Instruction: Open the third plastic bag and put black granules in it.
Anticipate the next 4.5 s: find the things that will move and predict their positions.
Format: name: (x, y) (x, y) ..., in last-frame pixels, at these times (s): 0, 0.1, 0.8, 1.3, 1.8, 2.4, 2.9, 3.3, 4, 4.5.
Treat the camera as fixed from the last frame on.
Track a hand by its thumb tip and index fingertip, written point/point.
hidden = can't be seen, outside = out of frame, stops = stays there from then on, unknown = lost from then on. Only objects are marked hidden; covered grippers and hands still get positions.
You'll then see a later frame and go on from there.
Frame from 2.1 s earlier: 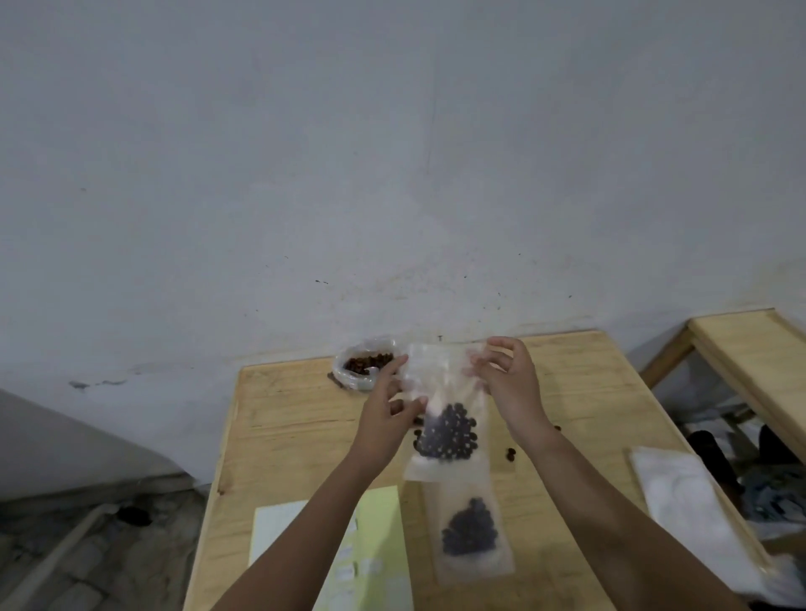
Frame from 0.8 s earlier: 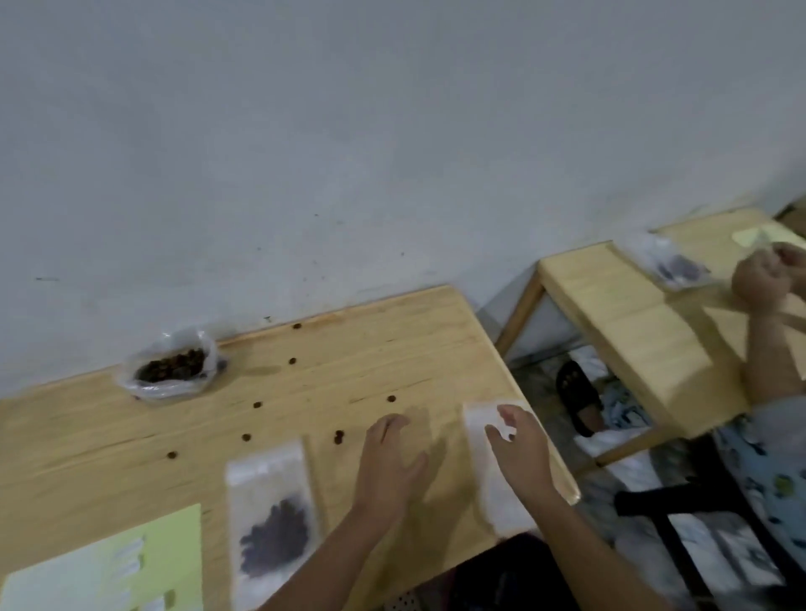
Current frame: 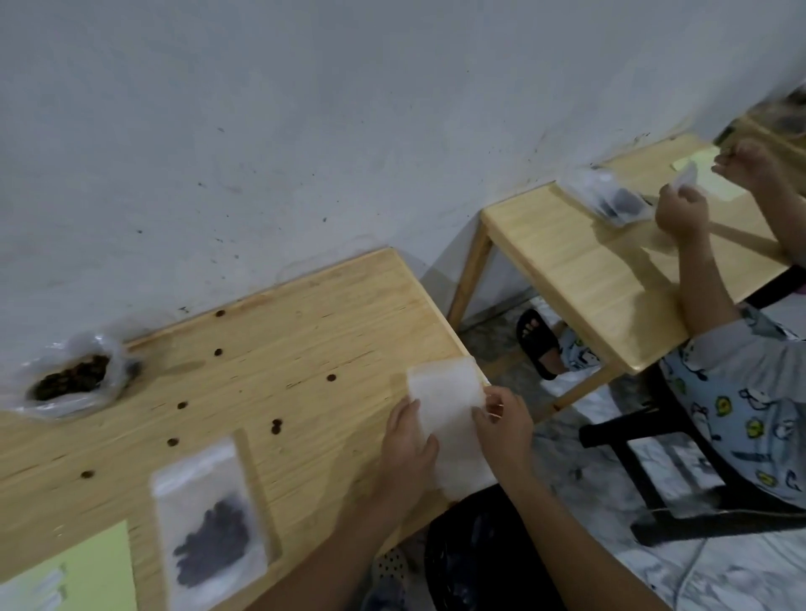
frosted zip bag: (452, 426) (449, 421) (236, 381) (151, 379) (159, 378) (192, 376) (215, 367) (192, 374) outside outside
left hand: (431, 434)/(415, 397) (421, 424)/(405, 384) (219, 361)/(225, 344) (202, 352)/(185, 317) (230, 363)/(194, 323) (234, 348)/(219, 313) (224, 346)/(218, 318) (212, 347)/(205, 325) (24, 354)/(34, 339) outside
right hand: (478, 408)/(483, 391) (473, 393)/(479, 379) (283, 332)/(269, 320) (176, 323)/(177, 318) (185, 323)/(186, 318) (219, 308)/(215, 309) (233, 310)/(225, 314) (211, 320)/(201, 317) (94, 343)/(50, 355) outside

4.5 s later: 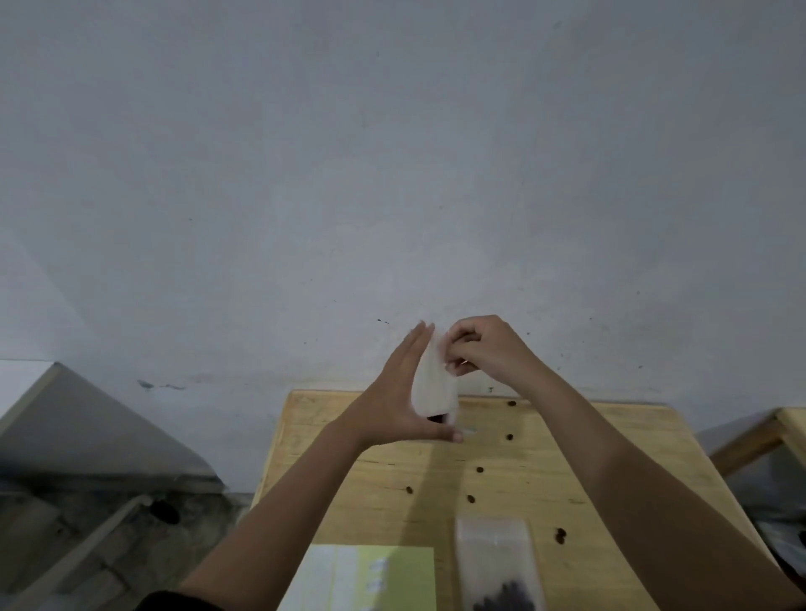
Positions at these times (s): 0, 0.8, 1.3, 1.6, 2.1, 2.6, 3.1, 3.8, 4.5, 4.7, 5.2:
frosted zip bag: (435, 382) (413, 385) (353, 412) (345, 426) (335, 438) (381, 434) (336, 442) (356, 440) (351, 428) (340, 431) (370, 439)
metal spoon: hidden hidden (437, 420) (439, 409) (450, 410) (482, 411) (437, 410) (456, 417) (433, 413) (428, 416) (471, 419)
left hand: (466, 433)/(430, 325) (440, 412)/(417, 350) (385, 431)/(364, 372) (377, 440)/(356, 386) (380, 450)/(361, 393) (430, 447)/(417, 396) (378, 464)/(364, 405) (404, 454)/(386, 396) (382, 449)/(359, 386) (376, 451)/(350, 387) (415, 461)/(398, 403)
right hand: (451, 354)/(443, 354) (416, 394)/(419, 377) (445, 417)/(459, 406) (445, 408)/(442, 412) (475, 409)/(470, 408) (513, 402)/(501, 402) (449, 406)/(439, 407) (485, 411)/(475, 413) (446, 408)/(440, 409) (445, 411)/(437, 412) (501, 416)/(493, 416)

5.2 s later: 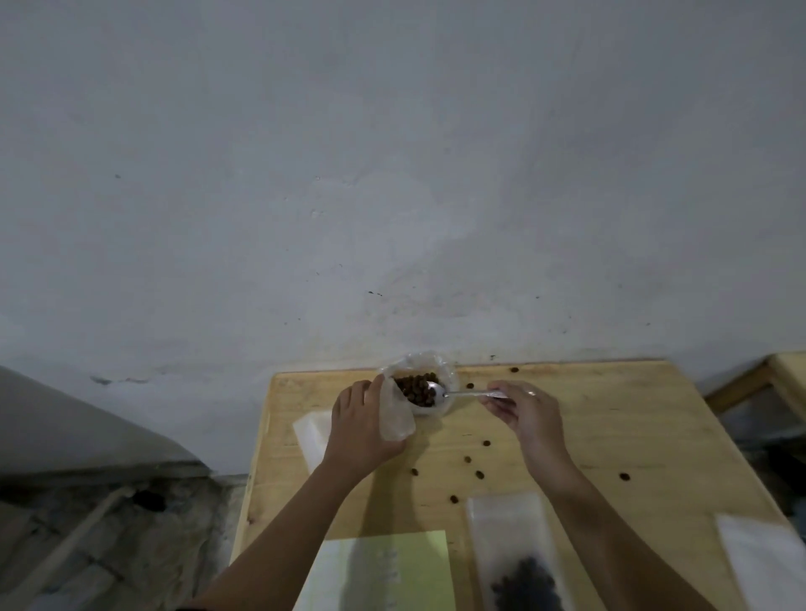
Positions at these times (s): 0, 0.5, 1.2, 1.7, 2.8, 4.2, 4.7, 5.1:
frosted zip bag: (358, 425) (352, 423) (331, 420) (439, 422) (466, 394) (503, 433) (524, 507) (521, 566)
metal spoon: (469, 393) (461, 385) (429, 400) stops
left hand: (409, 442)/(384, 381) (400, 433)/(379, 377) (379, 432)/(345, 368) (472, 428)/(427, 354) (447, 323)/(444, 309) (465, 360)/(474, 338) (493, 462)/(464, 418) (487, 523)/(455, 476)
right hand: (499, 386)/(491, 387) (487, 381)/(474, 379) (479, 392)/(472, 387) (471, 399)/(471, 413) (493, 332)/(509, 306) (533, 367)/(532, 349) (533, 445)/(557, 419) (518, 526)/(533, 491)

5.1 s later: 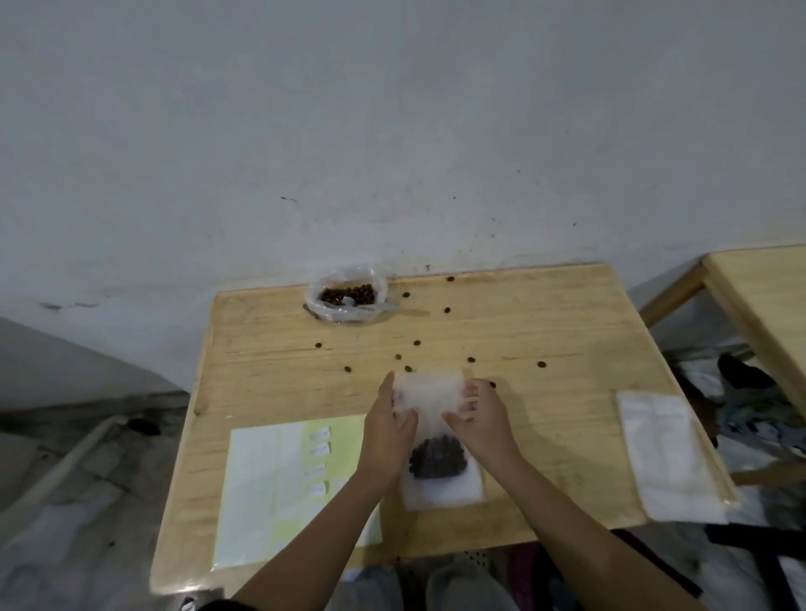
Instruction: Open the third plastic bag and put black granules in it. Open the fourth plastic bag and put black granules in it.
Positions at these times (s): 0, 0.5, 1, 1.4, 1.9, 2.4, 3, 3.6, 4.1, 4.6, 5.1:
frosted zip bag: (669, 456) (669, 456) (669, 456) (661, 449) (662, 445) (691, 422) (614, 303) (604, 281) (612, 286) (614, 300) (608, 323)
left hand: (413, 406)/(389, 369) (419, 416)/(390, 383) (574, 389)/(560, 362) (641, 445)/(620, 399) (643, 437)/(628, 399) (641, 365)/(635, 340) (596, 266)/(603, 258) (602, 284)/(582, 248) (613, 293)/(588, 253) (604, 293)/(595, 266) (575, 295)/(584, 286)
right hand: (442, 408)/(462, 382) (446, 424)/(462, 390) (634, 416)/(641, 403) (679, 453)/(685, 430) (680, 446)/(692, 428) (705, 382)/(705, 370) (587, 264)/(587, 253) (586, 252)/(583, 246) (600, 254)/(593, 254) (597, 264)/(587, 272) (576, 284)/(583, 285)

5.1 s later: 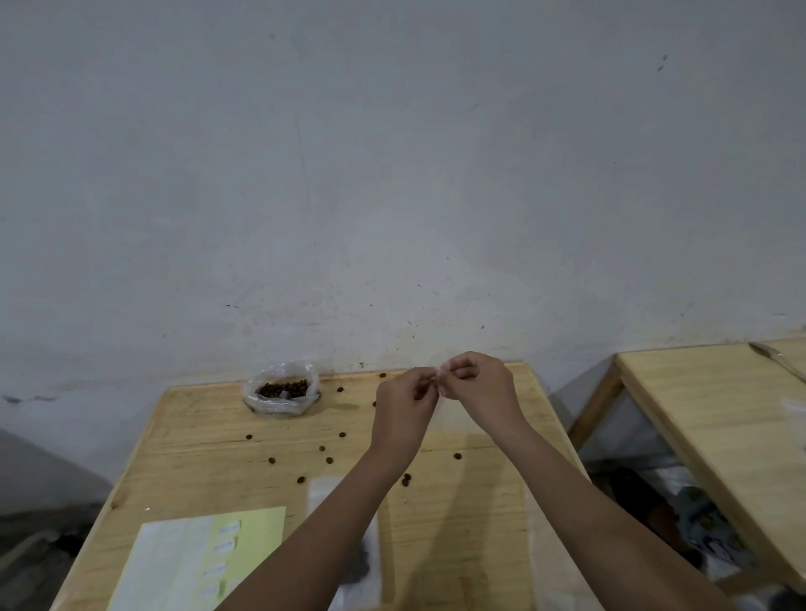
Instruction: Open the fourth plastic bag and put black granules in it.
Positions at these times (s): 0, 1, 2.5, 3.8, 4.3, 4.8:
frosted zip bag: (450, 403) (445, 411) (432, 389) (211, 423) (228, 425) (226, 413)
metal spoon: hidden hidden hidden (288, 392) (289, 375) (301, 373)
left hand: (437, 382)/(444, 374) (414, 391)/(424, 381) (452, 408)/(433, 354) (235, 427)/(235, 383) (253, 427)/(262, 383) (258, 420)/(259, 371)
right hand: (438, 372)/(441, 373) (446, 388)/(443, 395) (433, 402)/(438, 378) (306, 389)/(316, 373) (298, 370)/(300, 372) (325, 367)/(314, 369)

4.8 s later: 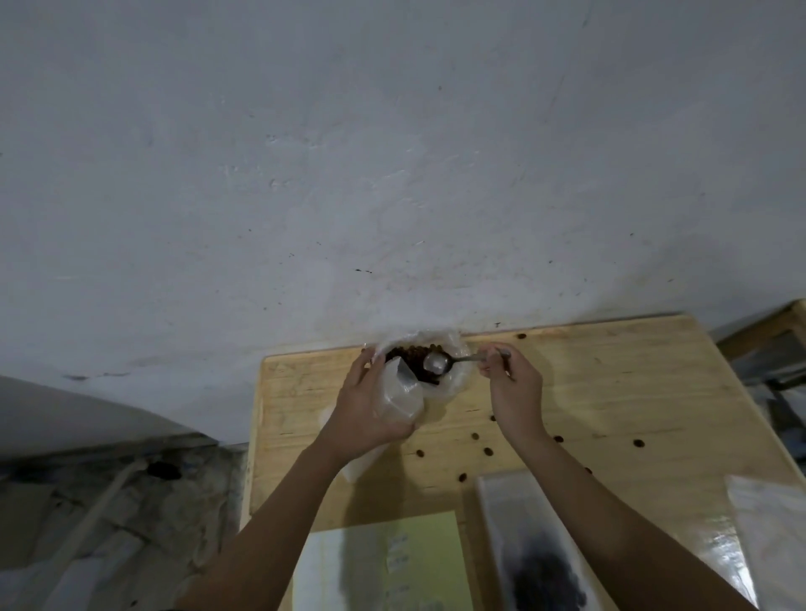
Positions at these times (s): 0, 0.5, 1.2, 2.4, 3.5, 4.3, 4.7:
frosted zip bag: (375, 413) (372, 421) (374, 423) (373, 429) stops
metal spoon: (465, 359) (471, 369) (477, 366) (471, 384) (454, 387) (470, 396) (480, 379)
left hand: (424, 426)/(399, 351) (423, 443)/(382, 354) (428, 448)/(388, 361) (433, 449)/(387, 359) (429, 455)/(388, 367) (429, 443)/(384, 361) (429, 447)/(391, 365)
right hand: (493, 349)/(477, 351) (501, 362)/(490, 363) (515, 353)/(499, 355) (512, 374)/(501, 375) (479, 388)/(469, 382) (512, 384)/(497, 384) (523, 371)/(507, 368)

